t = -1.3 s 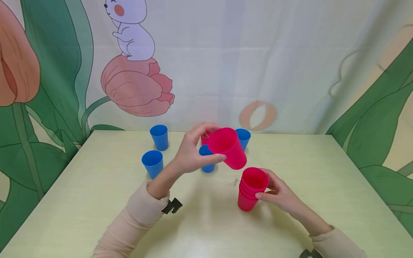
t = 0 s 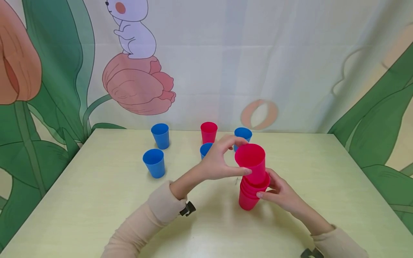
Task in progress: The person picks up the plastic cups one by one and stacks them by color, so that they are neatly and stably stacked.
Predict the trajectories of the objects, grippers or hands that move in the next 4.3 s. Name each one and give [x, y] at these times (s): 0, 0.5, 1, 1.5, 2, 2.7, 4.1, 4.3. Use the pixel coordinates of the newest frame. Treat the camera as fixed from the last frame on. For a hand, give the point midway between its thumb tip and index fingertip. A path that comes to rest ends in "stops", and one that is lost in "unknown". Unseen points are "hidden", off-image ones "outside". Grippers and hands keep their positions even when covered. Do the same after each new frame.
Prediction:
red plastic cup: [252, 163] [254, 171] [255, 178] stops
left hand: [246, 154] [249, 161] [253, 169] [253, 169] [242, 157] [224, 138] [207, 126] [206, 125]

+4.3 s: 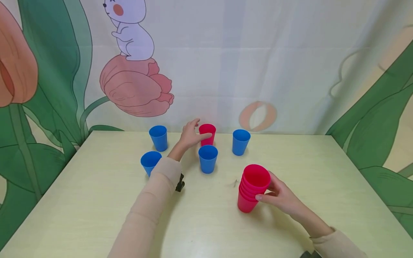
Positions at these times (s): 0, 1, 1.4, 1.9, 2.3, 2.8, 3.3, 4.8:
red plastic cup: [207, 134] [206, 133] [206, 132] [204, 131] [204, 131] [203, 128] [206, 126] [215, 130]

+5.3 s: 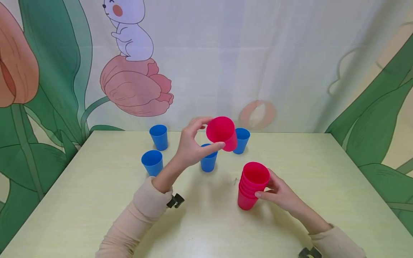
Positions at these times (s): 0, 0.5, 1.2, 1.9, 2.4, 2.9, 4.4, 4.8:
red plastic cup: [254, 179] [254, 179] [254, 179] [254, 179] [254, 179] [254, 179] [268, 174] [271, 173]
red plastic cup: [223, 133] [235, 142] [250, 159] [257, 167] [256, 171] [255, 174] [271, 166] [274, 164]
stack of red plastic cups: [248, 195] [248, 195] [248, 195] [248, 195] [248, 195] [248, 195] [261, 186] [265, 185]
left hand: [219, 131] [229, 138] [243, 154] [252, 160] [253, 165] [248, 164] [189, 157] [176, 157]
right hand: [250, 176] [250, 176] [250, 177] [250, 176] [250, 177] [251, 176] [262, 168] [265, 167]

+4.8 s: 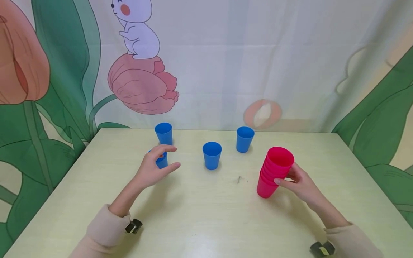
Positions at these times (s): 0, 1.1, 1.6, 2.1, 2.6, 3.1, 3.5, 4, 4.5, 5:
red plastic cup: [275, 171] [286, 168] stops
red plastic cup: [278, 163] [290, 159] stops
stack of red plastic cups: [268, 183] [279, 179] stops
left hand: [180, 154] [159, 152] stops
right hand: [270, 166] [280, 164] [288, 157] [307, 140] [294, 137] [252, 145] [234, 147] [221, 146] [215, 146] [211, 147]

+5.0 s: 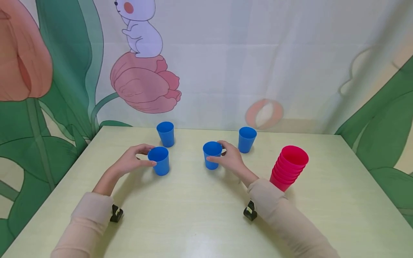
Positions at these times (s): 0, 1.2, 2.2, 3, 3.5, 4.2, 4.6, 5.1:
blue plastic cup: [212, 156] [198, 147] [183, 139] [168, 139] [160, 142] [159, 147] [158, 150] [158, 154]
right hand: [213, 147] [200, 138] [186, 132] [172, 132] [165, 134] [163, 141] [163, 144] [163, 148]

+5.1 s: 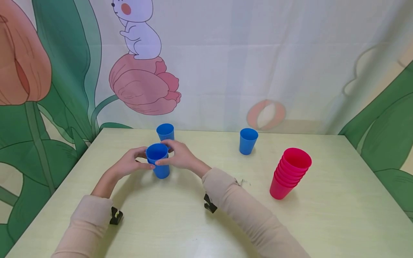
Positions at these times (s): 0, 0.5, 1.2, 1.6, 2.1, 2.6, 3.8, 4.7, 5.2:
right hand: [163, 150] [163, 152] [182, 145] [196, 143] [220, 137] [240, 134] stops

